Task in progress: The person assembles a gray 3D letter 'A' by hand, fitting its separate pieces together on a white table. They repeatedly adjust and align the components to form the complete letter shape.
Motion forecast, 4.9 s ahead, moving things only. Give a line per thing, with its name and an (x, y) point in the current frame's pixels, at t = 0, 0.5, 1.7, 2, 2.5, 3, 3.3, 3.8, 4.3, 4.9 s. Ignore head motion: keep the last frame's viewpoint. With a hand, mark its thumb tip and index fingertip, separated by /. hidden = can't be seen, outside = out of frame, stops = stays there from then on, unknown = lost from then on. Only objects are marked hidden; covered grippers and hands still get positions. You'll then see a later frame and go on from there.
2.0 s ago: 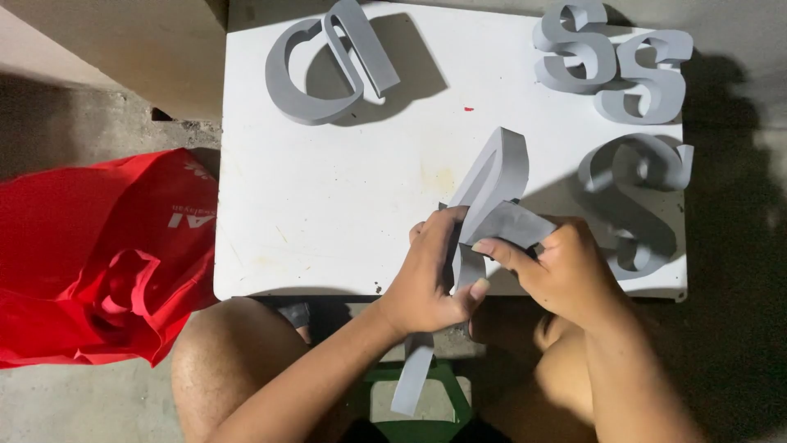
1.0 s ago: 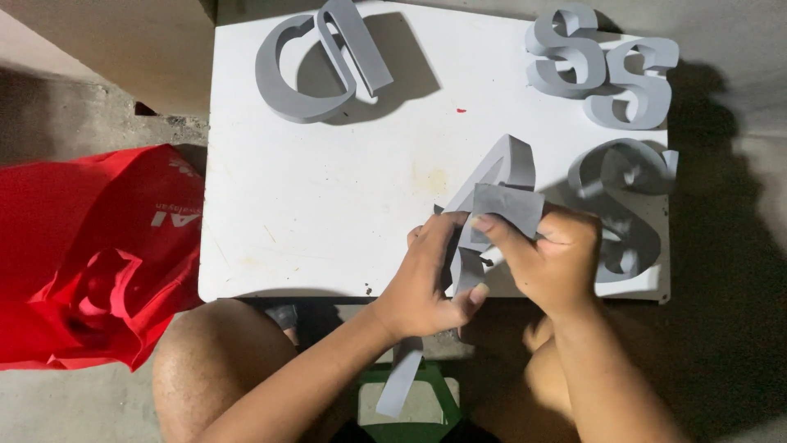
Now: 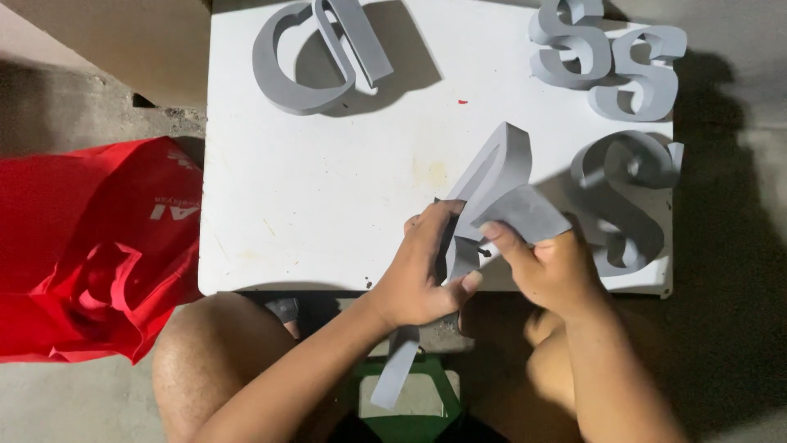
gray sandpaper piece: (526, 213) (525, 215) (518, 224) (509, 218) (539, 202) (506, 209) (501, 218) (566, 167) (504, 213) (533, 193)
right hand: (479, 221)/(489, 215) (491, 227)/(503, 216) (481, 228)/(504, 240) (471, 225)/(490, 241) (477, 230)/(496, 262) (467, 221)/(495, 250) (458, 222)/(482, 242) (528, 180)/(545, 226) (462, 221)/(486, 249) (486, 197)/(495, 202)

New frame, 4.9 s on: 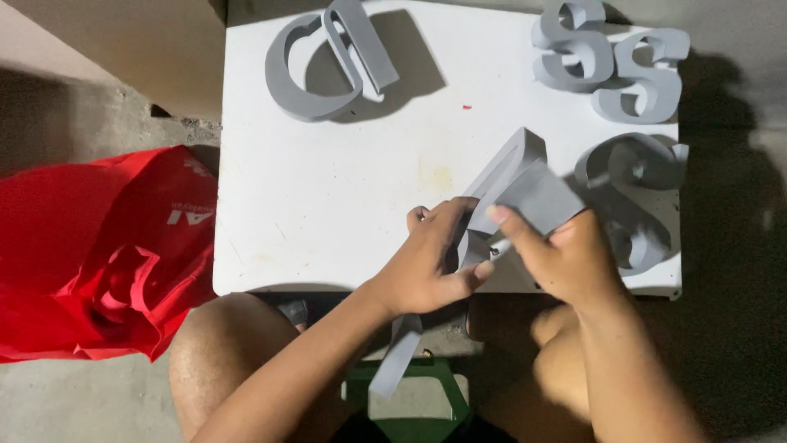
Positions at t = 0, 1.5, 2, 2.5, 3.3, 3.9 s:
large gray 3D letter with screws: (472, 246) (468, 246) (461, 239) (445, 219) (467, 246) (463, 241)
gray sandpaper piece: (539, 199) (530, 210) (628, 203) (582, 210) (531, 228) (524, 214)
left hand: (484, 281)/(482, 207) (479, 279)/(477, 206) (470, 260)/(473, 215) (441, 217)/(468, 195) (479, 274)/(480, 210) (476, 265)/(475, 208)
right hand: (491, 204)/(501, 208) (493, 213)/(519, 240) (594, 198)/(583, 194) (549, 207)/(526, 199) (503, 229)/(521, 228) (492, 211)/(507, 212)

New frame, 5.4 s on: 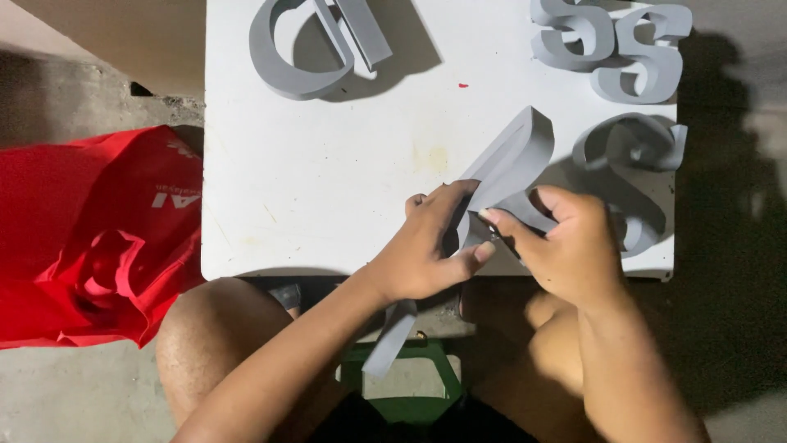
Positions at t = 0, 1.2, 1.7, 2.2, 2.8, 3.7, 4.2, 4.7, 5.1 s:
large gray 3D letter with screws: (471, 229) (476, 218) (475, 226) (474, 232) (474, 212) (488, 234) (468, 211) (463, 210) (455, 194)
gray sandpaper piece: (519, 209) (545, 171) (519, 199) (518, 201) (616, 184) (582, 202) (554, 220) (508, 227) (508, 184)
left hand: (484, 250)/(482, 191) (486, 241)/(483, 186) (487, 250)/(488, 189) (485, 253)/(486, 194) (474, 223)/(497, 204) (500, 270)/(497, 234) (487, 227)/(484, 198) (471, 224)/(472, 201) (469, 203)/(457, 175)
right hand: (490, 213)/(513, 224) (507, 173)/(640, 76) (487, 203)/(583, 113) (489, 206)/(584, 107) (588, 173)/(594, 174) (535, 191)/(566, 131) (534, 209)/(542, 205) (473, 215)/(491, 221) (479, 165)/(493, 178)

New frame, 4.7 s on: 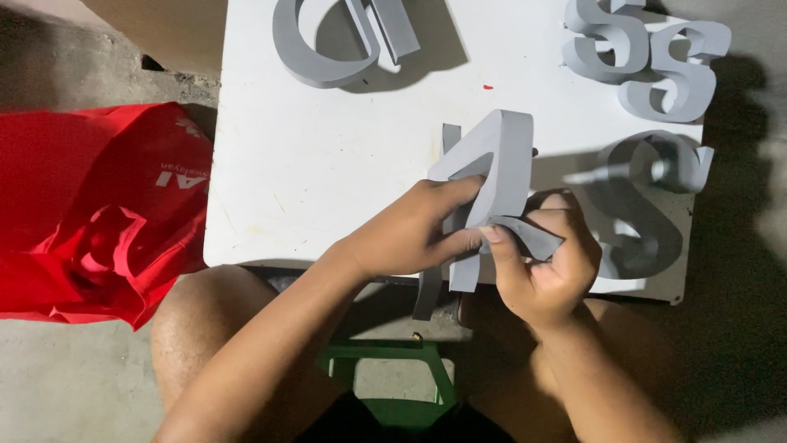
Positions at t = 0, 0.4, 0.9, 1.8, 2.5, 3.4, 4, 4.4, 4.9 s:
large gray 3D letter with screws: (482, 214) (474, 197) (477, 202) (483, 206) (480, 211) (486, 233) (486, 225) (485, 222) (491, 231)
gray sandpaper piece: (529, 236) (534, 192) (546, 179) (549, 204) (547, 193) (552, 187) (549, 223) (539, 234) (557, 211)
left hand: (490, 230)/(492, 205) (489, 208)/(478, 178) (490, 213)/(477, 175) (493, 227)/(468, 202) (486, 234)/(485, 163) (499, 239)/(485, 204) (495, 252)/(481, 224) (496, 251)/(482, 217) (502, 254)/(487, 215)
right hand: (494, 221)/(511, 229) (506, 169)/(518, 185) (514, 152)/(521, 160) (520, 187)/(519, 190) (519, 171)/(519, 196) (528, 163)/(534, 218) (542, 151)/(554, 206) (496, 213)/(533, 254) (517, 162)/(542, 212)

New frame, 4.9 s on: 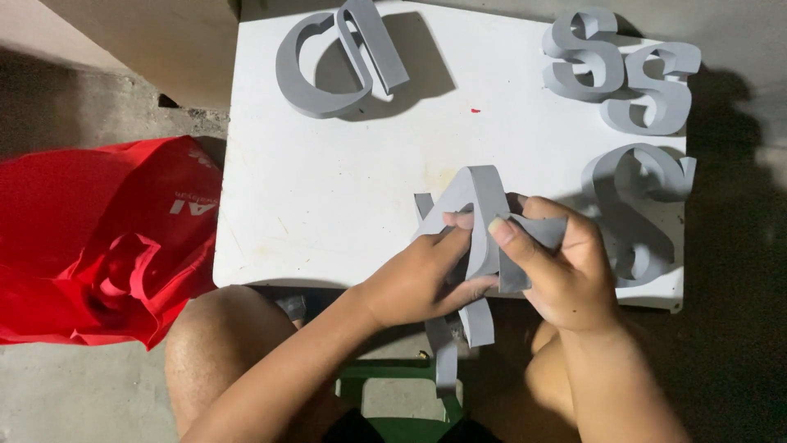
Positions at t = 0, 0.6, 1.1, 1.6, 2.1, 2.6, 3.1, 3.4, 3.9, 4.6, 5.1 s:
large gray 3D letter with screws: (480, 256) (479, 247) (465, 233) (452, 227) (460, 242) (467, 254) (469, 251) (484, 262) (480, 268) (467, 264) (472, 266)
gray sandpaper piece: (536, 236) (542, 209) (513, 223) (587, 211) (544, 229) (521, 217) (525, 218) (535, 178) (569, 176) (525, 212) (541, 192)
left hand: (490, 278)/(475, 240) (496, 260)/(479, 229) (469, 258)/(464, 223) (474, 245)/(463, 216) (478, 276)/(484, 239) (484, 283)/(482, 245) (484, 283)/(474, 249) (489, 295)/(489, 259) (485, 306)/(489, 266) (479, 297)/(464, 267) (479, 305)/(480, 270)
right hand: (496, 191)/(523, 237) (514, 188)/(525, 239) (475, 216)/(496, 255) (546, 175)/(543, 206) (509, 226)/(538, 218) (486, 224)/(516, 138) (485, 230)/(506, 144) (497, 178)/(521, 122) (533, 163)/(570, 125) (491, 233)/(508, 135) (507, 200)/(543, 123)

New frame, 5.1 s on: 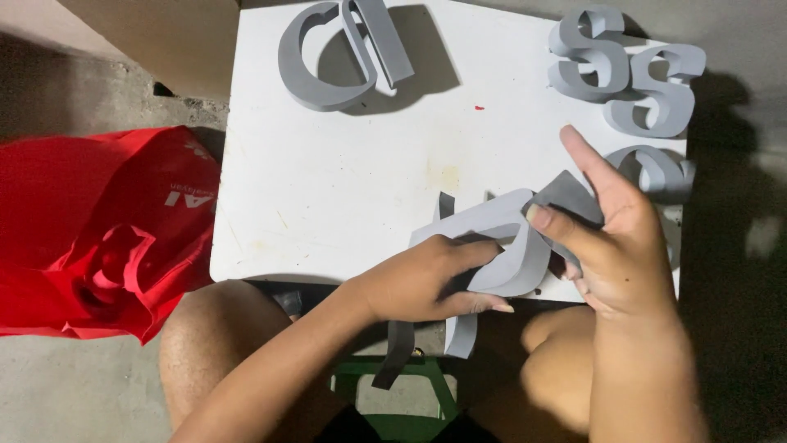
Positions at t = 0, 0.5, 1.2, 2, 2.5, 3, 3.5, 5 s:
large gray 3D letter with screws: (494, 274) (508, 282) (504, 279) (496, 246) (495, 239) (514, 274) (514, 271) (460, 204)
gray sandpaper piece: (567, 201) (569, 229) (568, 256) (529, 256) (534, 247) (565, 196) (576, 221) (548, 195)
left hand: (502, 315)/(502, 278) (517, 325)/(514, 292) (531, 313)/(518, 280) (504, 281)/(500, 261) (509, 278)/(507, 259) (532, 314)/(521, 290) (532, 309)/(492, 282) (442, 198)/(438, 173)
right hand: (534, 209)/(569, 130) (535, 243)/(563, 154) (529, 257)/(611, 161) (484, 265)/(553, 158) (495, 260)/(540, 154) (531, 196)/(559, 126) (544, 225)/(580, 142) (488, 250)/(514, 199)

